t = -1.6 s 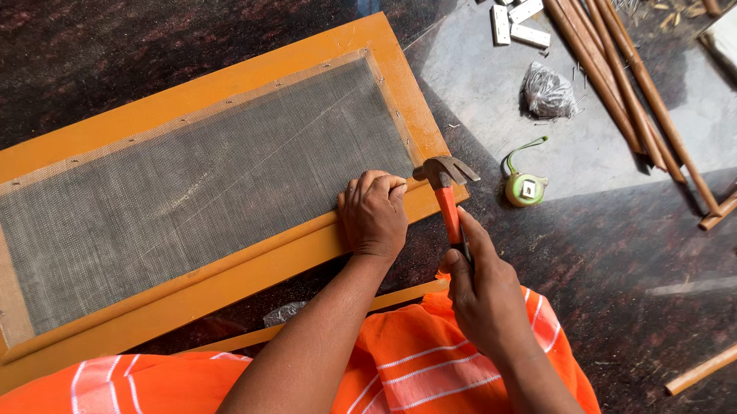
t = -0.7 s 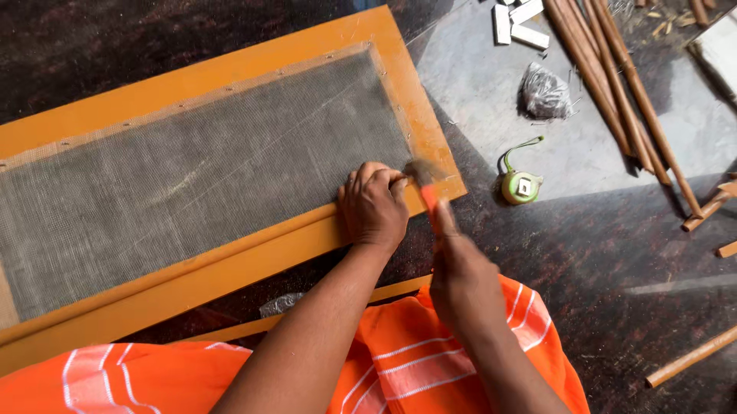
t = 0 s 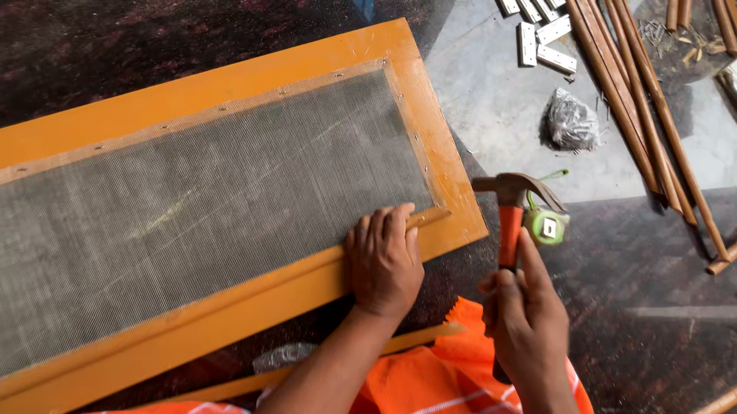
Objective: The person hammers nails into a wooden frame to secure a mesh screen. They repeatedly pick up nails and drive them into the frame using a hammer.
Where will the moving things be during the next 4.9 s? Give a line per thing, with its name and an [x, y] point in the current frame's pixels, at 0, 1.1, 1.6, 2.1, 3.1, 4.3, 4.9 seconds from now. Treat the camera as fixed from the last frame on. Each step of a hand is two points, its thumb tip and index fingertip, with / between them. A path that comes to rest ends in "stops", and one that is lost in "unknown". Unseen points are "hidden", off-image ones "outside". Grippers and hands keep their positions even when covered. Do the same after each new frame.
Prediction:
claw hammer with orange and black handle: [509, 244] [510, 253] [486, 262] [524, 258] [455, 252] [506, 268] [498, 275]
left hand: [414, 228]/[408, 204] [408, 227]/[404, 202] [415, 225]/[414, 204] [416, 221]/[413, 202] [394, 216]/[398, 191] [293, 293]/[280, 237] [291, 384]/[292, 390]
right hand: [504, 277]/[523, 233] [499, 281]/[520, 237] [477, 315]/[487, 269] [492, 328]/[537, 281] [448, 329]/[466, 268] [481, 324]/[516, 279] [479, 330]/[507, 285]

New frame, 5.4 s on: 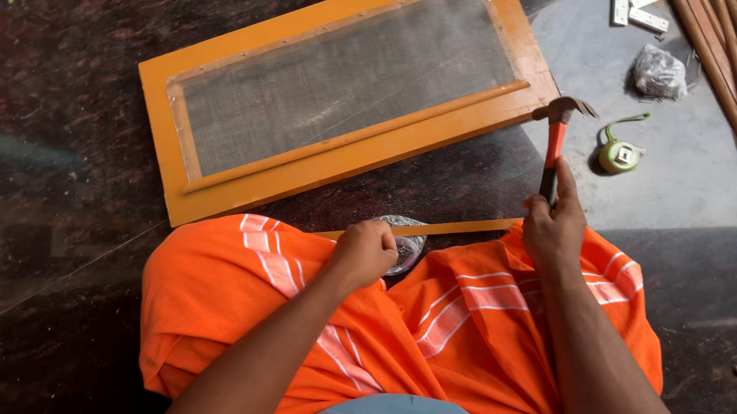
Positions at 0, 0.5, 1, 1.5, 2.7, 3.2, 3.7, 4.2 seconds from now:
claw hammer with orange and black handle: [554, 149] [522, 157] [252, 172] [235, 187] [241, 188] [196, 196] [206, 184] [235, 182]
small metal nail: hidden [119, 176] [133, 206] [153, 188] [176, 188] [175, 188] [175, 187] hidden
left hand: [391, 250]/[389, 249] [107, 182]/[115, 174] [137, 209]/[132, 205] [148, 191]/[150, 183] [174, 192]/[170, 192] [177, 194]/[174, 196] [174, 193]/[171, 196] [158, 203]/[151, 192]
right hand: [538, 200]/[562, 159] [512, 208]/[532, 164] [286, 213]/[266, 172] [270, 222]/[249, 187] [271, 225]/[253, 188] [236, 227]/[201, 190] [247, 227]/[207, 187] [273, 218]/[242, 181]

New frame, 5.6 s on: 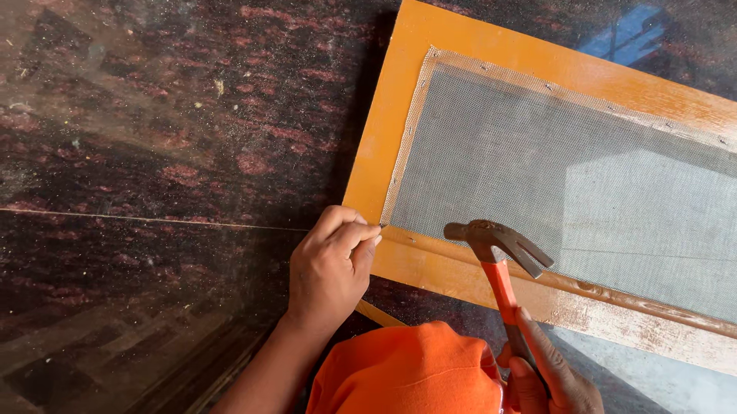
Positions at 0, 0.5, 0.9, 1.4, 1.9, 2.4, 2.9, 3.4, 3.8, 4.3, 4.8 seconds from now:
claw hammer with orange and black handle: [503, 294] [467, 283] [452, 297] [497, 285] [451, 281] [635, 309] [556, 340] [552, 353] [642, 394] outside outside
small metal nail: [382, 225] [375, 231] [371, 238] hidden hidden hidden hidden hidden hidden hidden hidden
small metal nail: hidden hidden hidden hidden hidden hidden hidden hidden hidden outside [584, 382]
left hand: [377, 235]/[372, 229] [369, 237]/[366, 234] [366, 236]/[364, 237] [366, 234]/[362, 234] [365, 231]/[361, 227] [452, 276]/[480, 254] [563, 371]/[608, 357] [561, 379]/[584, 366] [564, 408]/[577, 383] outside outside
right hand: [521, 335]/[537, 293] [490, 347]/[490, 292] [479, 351]/[474, 302] [506, 356]/[513, 317] [483, 353]/[472, 292] [530, 379]/[564, 345] [544, 393]/[573, 374] outside/[571, 387] outside outside outside

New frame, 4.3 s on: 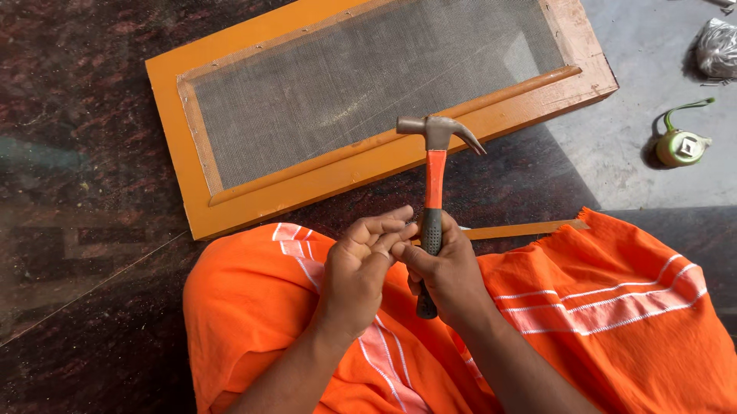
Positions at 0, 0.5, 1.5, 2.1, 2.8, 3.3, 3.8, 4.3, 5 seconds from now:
claw hammer with orange and black handle: [433, 195] [454, 200] [432, 204] [388, 192] [361, 186] [368, 191] [401, 194] [434, 203] [408, 209]
small metal nail: [412, 240] [379, 209] [327, 159] [332, 162] [332, 162] [329, 162] [330, 165] stops
left hand: [392, 248]/[403, 227] [401, 253]/[414, 222] [324, 163]/[324, 157] [331, 164]/[328, 163] [330, 164]/[328, 165] [328, 164]/[327, 163] [321, 183]/[307, 162] [314, 184]/[308, 175] [311, 177]/[304, 171]
right hand: [397, 246]/[413, 237] [417, 240]/[435, 230] [408, 259]/[408, 235] [395, 254]/[404, 205] [376, 238]/[372, 197] [383, 244]/[379, 201] [411, 245]/[416, 208] [442, 255]/[449, 217] [408, 247]/[407, 208]

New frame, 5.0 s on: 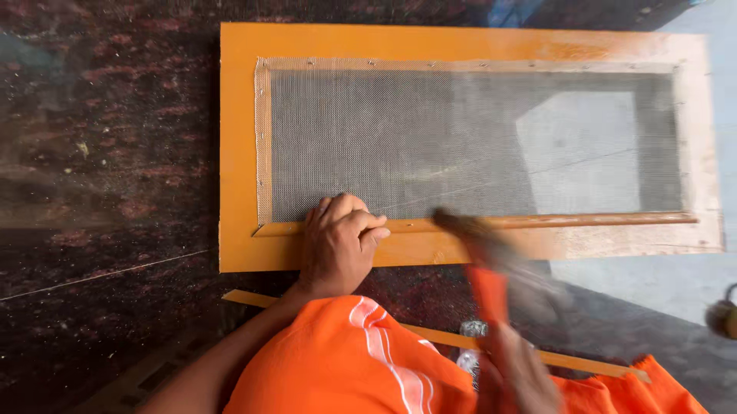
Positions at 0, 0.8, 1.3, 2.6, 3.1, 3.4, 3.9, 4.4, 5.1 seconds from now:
claw hammer with orange and black handle: [491, 301] [523, 324] [552, 339] [583, 308] [686, 322] [673, 316] [620, 294] [619, 286] [625, 290]
small metal nail: hidden hidden hidden hidden hidden hidden [559, 356] [573, 344] [551, 302]
left hand: [386, 232]/[379, 223] [366, 225]/[368, 209] [366, 224]/[363, 208] [407, 234]/[408, 219] [498, 365]/[495, 360] [504, 372]/[498, 370] [574, 375]/[565, 361] [573, 351]/[564, 341] [549, 302]/[545, 297]
right hand: [477, 344]/[494, 304] [506, 382]/[546, 369] [518, 382]/[572, 371] [588, 391]/[613, 342] [655, 394]/[696, 347] [645, 384]/[679, 338] [591, 365]/[624, 310] [580, 346]/[622, 304] [604, 341]/[629, 304]

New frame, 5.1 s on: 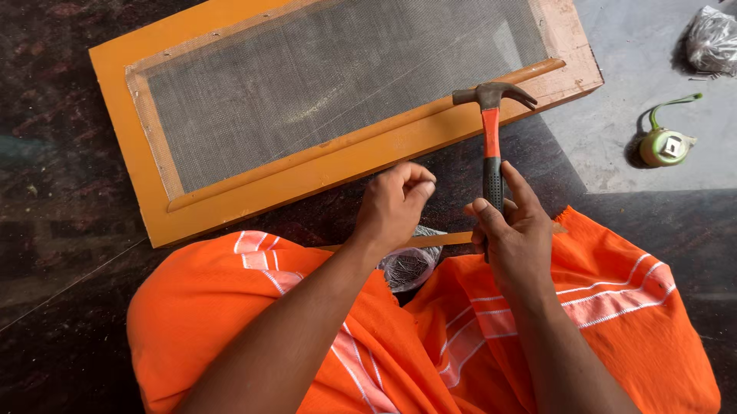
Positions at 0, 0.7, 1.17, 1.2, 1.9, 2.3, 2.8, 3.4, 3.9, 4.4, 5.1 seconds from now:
claw hammer with orange and black handle: [492, 149] [467, 157] [427, 146] [420, 147] [405, 150] [421, 148] [426, 138] [441, 128] [449, 154] [410, 149] [408, 173]
small metal nail: [434, 183] [387, 124] [383, 122] [382, 122] [382, 124] [382, 122] [373, 115] [373, 115] hidden hidden hidden
left hand: [431, 183]/[430, 180] [384, 124]/[382, 126] [379, 126]/[375, 125] [379, 125]/[375, 125] [378, 123]/[375, 123] [376, 122]/[374, 123] [363, 125]/[358, 112] [363, 126]/[352, 109] [354, 134]/[352, 103] [353, 132]/[350, 99] [356, 129]/[348, 96]
right hand: [478, 201]/[505, 163] [458, 219]/[482, 173] [438, 217]/[445, 171] [434, 216]/[439, 171] [427, 219]/[423, 173] [437, 216]/[437, 172] [435, 204]/[440, 161] [438, 203]/[446, 166] [441, 209]/[439, 177] [432, 221]/[428, 178] [429, 220]/[423, 189]

